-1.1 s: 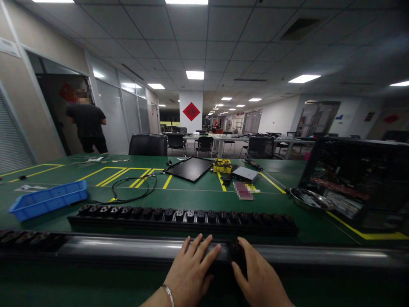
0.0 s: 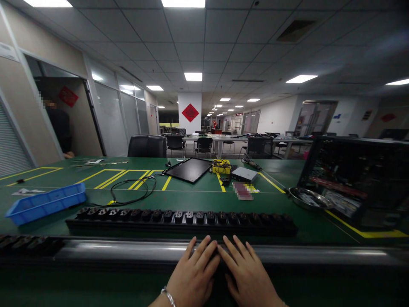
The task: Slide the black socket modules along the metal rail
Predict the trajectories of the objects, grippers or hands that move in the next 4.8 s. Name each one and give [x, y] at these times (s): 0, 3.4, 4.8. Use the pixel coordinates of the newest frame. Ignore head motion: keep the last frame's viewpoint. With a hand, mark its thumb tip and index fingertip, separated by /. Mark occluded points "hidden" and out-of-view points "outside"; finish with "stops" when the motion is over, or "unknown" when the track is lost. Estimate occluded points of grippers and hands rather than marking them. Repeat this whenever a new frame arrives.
left hand: [212, 276]/[223, 256] [205, 278]/[212, 262] [171, 276]/[183, 263]
right hand: [235, 271]/[218, 247] [234, 266]/[225, 263] unknown

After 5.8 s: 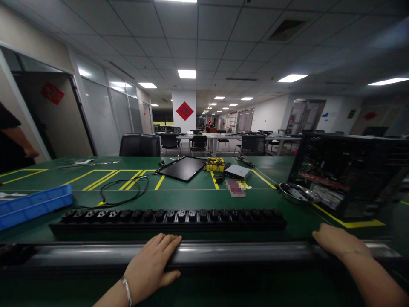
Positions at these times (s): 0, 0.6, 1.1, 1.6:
black socket module: [321, 243] [271, 242] [252, 243] [209, 249]
left hand: [175, 274]/[182, 240] [178, 273]/[183, 240] [180, 273]/[185, 239] [185, 273]/[198, 242]
right hand: [313, 229]/[316, 235] [270, 231]/[273, 238] [251, 237]/[253, 241] [220, 274]/[215, 243]

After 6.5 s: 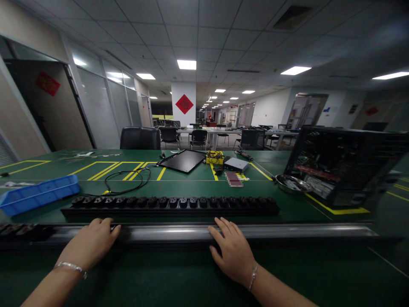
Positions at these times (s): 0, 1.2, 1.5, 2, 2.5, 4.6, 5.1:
black socket module: [112, 228] [199, 231] [202, 232] [209, 233] [238, 230] hidden hidden
left hand: [121, 226]/[115, 227] [188, 252]/[201, 228] [191, 251]/[204, 236] [196, 244]/[199, 225] [196, 245]/[200, 227] [168, 249]/[178, 220] [149, 248]/[165, 219]
right hand: [212, 246]/[209, 229] [206, 249]/[197, 227] [206, 243]/[202, 225] [208, 232]/[207, 229] [242, 229]/[237, 228] unknown

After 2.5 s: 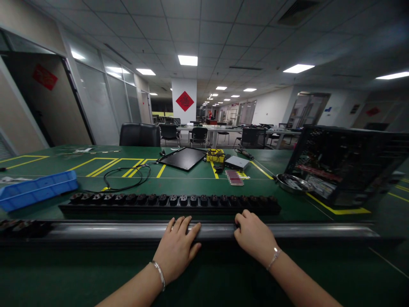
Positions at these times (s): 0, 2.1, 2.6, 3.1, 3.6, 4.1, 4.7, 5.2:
black socket module: [238, 229] hidden hidden [323, 193] hidden hidden hidden hidden
black socket module: hidden hidden [66, 216] [66, 216] [66, 216] [79, 224] [86, 228] [124, 227]
left hand: [196, 243]/[200, 225] [168, 247]/[178, 218] [148, 245]/[165, 217] [155, 246]/[168, 217] [176, 232]/[179, 218] [93, 206]/[76, 208] [82, 223]/[87, 222] [129, 221]/[124, 218]

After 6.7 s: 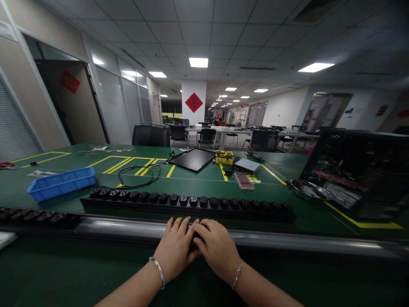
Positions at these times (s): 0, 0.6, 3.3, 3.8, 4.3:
black socket module: [194, 234] [238, 234] hidden hidden hidden
right hand: [198, 238]/[194, 230] [240, 235]/[235, 234] unknown

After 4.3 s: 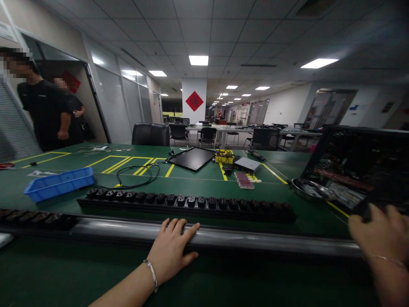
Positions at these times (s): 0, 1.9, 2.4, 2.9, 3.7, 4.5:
black socket module: [68, 222] hidden [127, 227] [152, 227] [190, 234] [216, 236]

